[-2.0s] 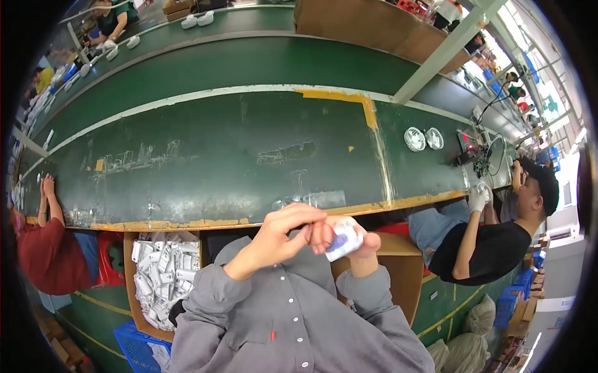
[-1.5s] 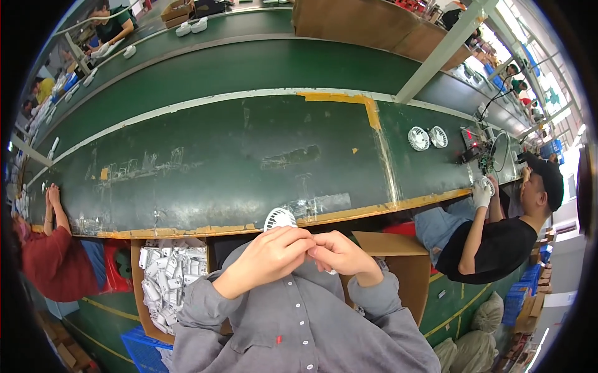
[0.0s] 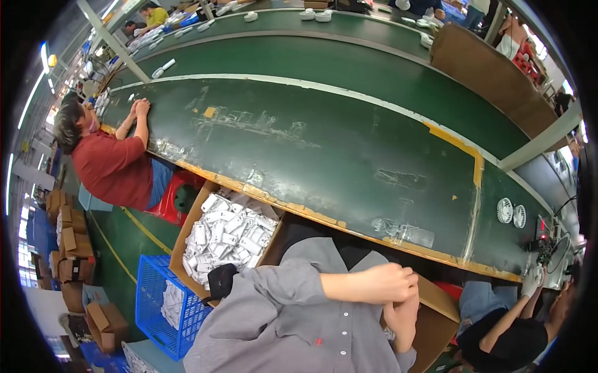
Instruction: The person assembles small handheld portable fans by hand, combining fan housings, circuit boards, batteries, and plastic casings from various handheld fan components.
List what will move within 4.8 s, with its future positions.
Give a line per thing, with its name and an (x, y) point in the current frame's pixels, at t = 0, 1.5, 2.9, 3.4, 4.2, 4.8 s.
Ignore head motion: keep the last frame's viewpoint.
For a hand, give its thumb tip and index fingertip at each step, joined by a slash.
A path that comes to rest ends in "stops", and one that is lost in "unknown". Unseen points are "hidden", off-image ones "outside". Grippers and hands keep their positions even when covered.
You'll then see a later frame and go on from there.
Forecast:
white round fan head: hidden (452, 281) (510, 205) stops
left hand: (400, 291)/(403, 286) (389, 286)/(401, 280) (329, 123)/(324, 110) (329, 124)/(324, 110) unknown
right hand: (389, 294)/(398, 281) (453, 277)/(473, 274) (458, 216)/(466, 211) (447, 207)/(457, 200) stops

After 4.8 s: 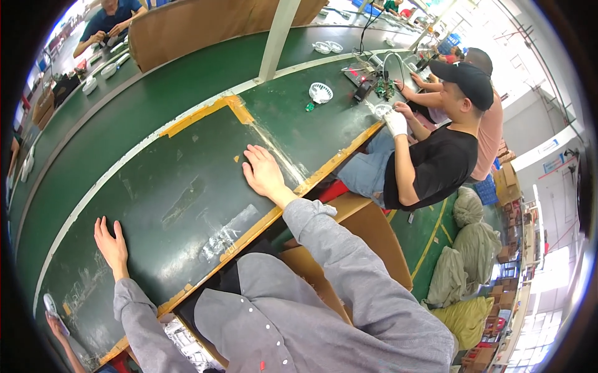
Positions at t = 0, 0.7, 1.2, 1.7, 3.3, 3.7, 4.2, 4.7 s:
white round fan head: hidden (69, 279) (70, 285) (114, 269) (186, 302) (210, 304) (169, 318) (232, 281)
white fan handle with battery: hidden (65, 300) (65, 307) (140, 259) (244, 290) (250, 300) hidden hidden
left hand: (114, 223)/(102, 217) (117, 220)/(102, 215) (84, 280)/(67, 286) (125, 248)/(124, 232) (230, 278)/(233, 268) (234, 286)/(234, 281) (204, 280)/(199, 272) (194, 271)/(197, 258)
right hand: (245, 164)/(247, 151) (254, 160)/(256, 147) (248, 157)/(250, 144) (235, 176)/(236, 168) (240, 271)/(246, 279) (252, 287)/(255, 292) (350, 257)/(357, 245) (262, 259)/(258, 238)

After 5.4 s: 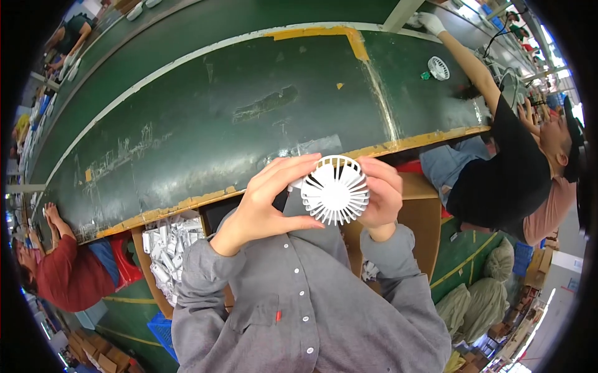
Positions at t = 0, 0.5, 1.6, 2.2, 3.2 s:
white round fan head: (335, 189) (408, 93) (493, 106) stops
left hand: (319, 219)/(317, 163) (194, 120)/(189, 113) (168, 118)/(164, 113) stops
right hand: (341, 184)/(370, 174) (402, 109)/(399, 110) (362, 102)/(365, 95) stops

